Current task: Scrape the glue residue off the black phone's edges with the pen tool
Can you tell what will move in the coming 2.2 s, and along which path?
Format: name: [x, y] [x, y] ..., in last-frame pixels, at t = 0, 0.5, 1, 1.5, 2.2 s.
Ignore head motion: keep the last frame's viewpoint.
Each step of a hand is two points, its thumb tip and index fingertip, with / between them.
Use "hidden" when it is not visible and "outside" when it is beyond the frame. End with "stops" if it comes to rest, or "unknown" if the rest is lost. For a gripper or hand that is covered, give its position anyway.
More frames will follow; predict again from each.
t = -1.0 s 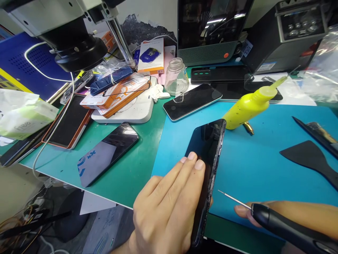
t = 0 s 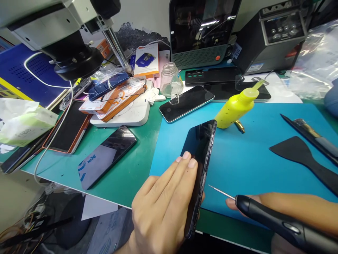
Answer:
black phone with glue residue: [200, 173] [199, 174] [200, 177] stops
left hand: [190, 185]/[194, 164] [188, 183]/[193, 164] [189, 185]/[196, 167] [194, 187]/[199, 169] [194, 187]/[202, 170]

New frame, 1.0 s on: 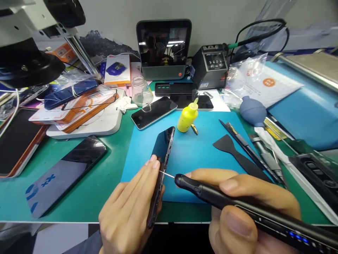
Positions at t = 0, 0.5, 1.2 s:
right hand: [237, 201]/[229, 193] [258, 211]/[247, 207] [248, 208]/[237, 201]

